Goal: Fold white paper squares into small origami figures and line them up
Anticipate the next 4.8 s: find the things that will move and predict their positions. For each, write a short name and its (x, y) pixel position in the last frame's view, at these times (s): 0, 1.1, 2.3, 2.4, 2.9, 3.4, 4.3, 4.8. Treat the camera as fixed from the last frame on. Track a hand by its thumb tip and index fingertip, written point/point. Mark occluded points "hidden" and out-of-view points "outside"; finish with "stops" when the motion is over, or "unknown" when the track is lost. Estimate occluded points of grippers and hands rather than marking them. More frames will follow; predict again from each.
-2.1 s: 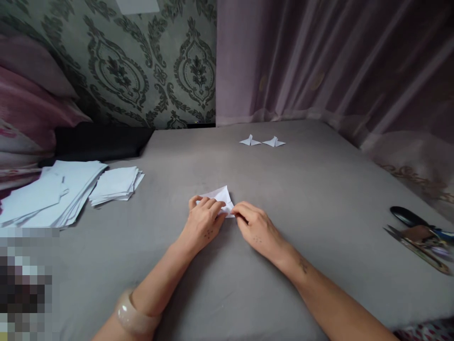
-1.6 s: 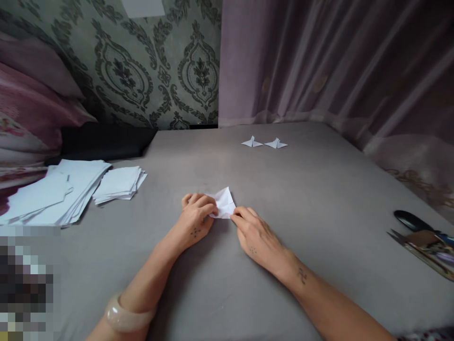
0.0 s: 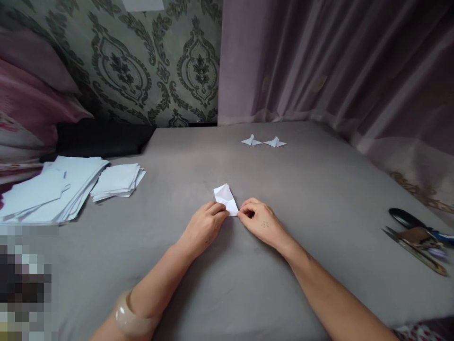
left hand: (226, 217)/(231, 216) (220, 218)/(237, 218) (226, 211)/(224, 215) (226, 211)/(223, 215) (228, 211)/(222, 214) (212, 213)/(219, 214) (224, 211)/(224, 211) (225, 218)/(233, 217)
right hand: (241, 213)/(239, 219) (237, 208)/(234, 204) (241, 208)/(239, 212) (241, 209)/(240, 212) (246, 211)/(236, 212) (245, 218)/(229, 219) (248, 222)/(234, 225) (252, 217)/(237, 222)

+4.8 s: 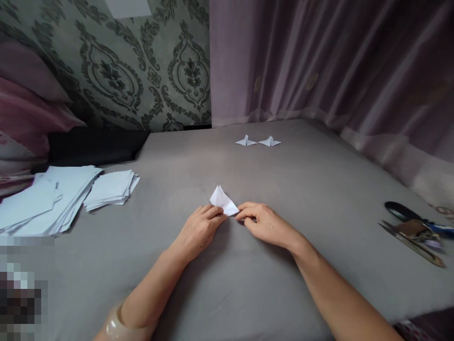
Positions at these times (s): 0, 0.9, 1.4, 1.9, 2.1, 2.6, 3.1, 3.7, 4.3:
left hand: (221, 220)/(229, 219) (219, 222)/(237, 217) (210, 212)/(217, 207) (211, 222)/(218, 220) (219, 220)/(218, 221) (218, 216)/(215, 200) (214, 212)/(209, 212) (221, 222)/(228, 218) (218, 221)/(232, 217)
right hand: (248, 219)/(233, 224) (238, 210)/(237, 207) (239, 209)/(233, 211) (241, 211)/(238, 216) (239, 214)/(238, 218) (238, 212)/(235, 214) (240, 222)/(227, 221) (250, 224)/(233, 230) (249, 217)/(241, 219)

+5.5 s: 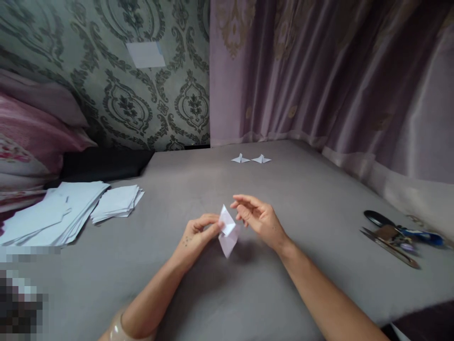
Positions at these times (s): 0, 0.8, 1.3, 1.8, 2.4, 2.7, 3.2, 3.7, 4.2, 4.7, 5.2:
white origami paper: (227, 230) (218, 219) (219, 217) (223, 215) (223, 219) (222, 219) (222, 226) (224, 225) (225, 224) (222, 219) (224, 225)
left hand: (223, 223)/(227, 227) (212, 214)/(215, 216) (212, 214)/(215, 219) (221, 220)/(210, 200) (222, 220)/(222, 216) (221, 221)/(223, 218) (220, 221)/(221, 221) (222, 222)/(219, 224) (222, 223)/(220, 215) (224, 223)/(216, 223) (225, 223)/(222, 228)
right hand: (239, 208)/(234, 200) (227, 214)/(228, 219) (226, 219)/(224, 216) (231, 213)/(229, 211) (227, 218)/(223, 216) (228, 218)/(225, 218) (227, 221)/(227, 223) (226, 220)/(228, 219) (226, 219)/(229, 212) (223, 220)/(222, 220) (227, 218)/(225, 221)

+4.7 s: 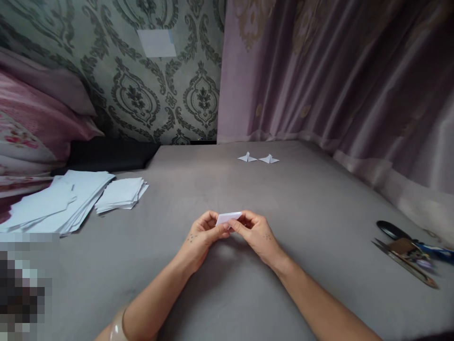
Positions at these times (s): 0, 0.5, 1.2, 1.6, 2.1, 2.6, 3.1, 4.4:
white origami paper: (228, 220) (230, 226) (231, 231) (225, 227) (217, 210) (218, 213) (223, 216) (224, 213)
left hand: (230, 224)/(222, 224) (231, 224)/(228, 230) (232, 227)/(229, 233) (224, 222)/(226, 225) (210, 210)/(215, 208) (210, 215)/(218, 209) (217, 216)/(222, 211) (217, 210)/(217, 213)
right hand: (229, 221)/(228, 221) (233, 220)/(230, 222) (233, 217)/(230, 229) (225, 217)/(223, 219) (223, 210)/(218, 210) (231, 215)/(220, 213) (232, 215)/(225, 212) (229, 208)/(229, 212)

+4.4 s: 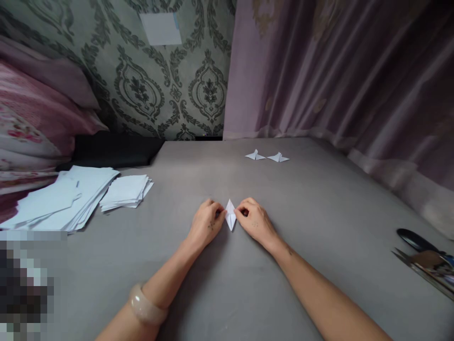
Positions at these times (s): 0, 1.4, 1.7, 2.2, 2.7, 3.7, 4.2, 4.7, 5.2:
left hand: (224, 212)/(224, 215) (225, 214)/(224, 213) (229, 213)/(229, 215) (233, 212)/(228, 204) (232, 211)/(231, 211) (222, 221)/(227, 223) (224, 225)/(228, 219) (225, 214)/(226, 217) (224, 217)/(230, 220)
right hand: (237, 210)/(236, 214) (244, 217)/(233, 215) (238, 213)/(237, 208) (236, 212)/(238, 211) (235, 213)/(235, 212) (239, 220)/(235, 223) (237, 227)/(235, 223) (238, 216)/(237, 221) (238, 217)/(233, 217)

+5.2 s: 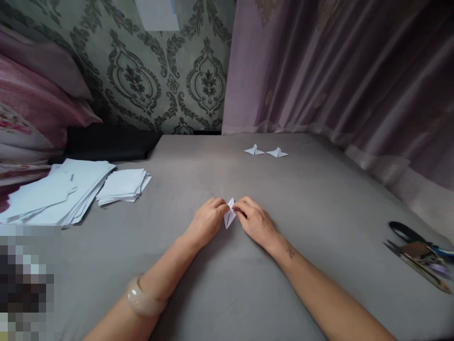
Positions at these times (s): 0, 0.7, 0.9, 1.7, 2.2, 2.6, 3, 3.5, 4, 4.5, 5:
white origami paper: (230, 214) (230, 214) (230, 214) (234, 206) (232, 202) (234, 203) (238, 207) (237, 209) (234, 212) (233, 213) (231, 218)
left hand: (224, 211)/(229, 213) (227, 209)/(225, 210) (227, 209)/(226, 210) (231, 210)/(225, 204) (229, 207)/(228, 205) (231, 209)/(232, 206) (237, 217)/(235, 208) (233, 211)/(233, 207) (235, 212)/(233, 208) (233, 210)/(232, 208) (235, 212)/(235, 213)
right hand: (238, 211)/(232, 210) (247, 220)/(234, 218) (246, 218)/(235, 218) (241, 205)/(238, 203) (245, 210)/(239, 202) (240, 211)/(236, 207) (242, 205)/(235, 206) (242, 205)/(235, 207) (236, 213)/(233, 212) (234, 213)/(232, 212) (234, 214)/(233, 205)

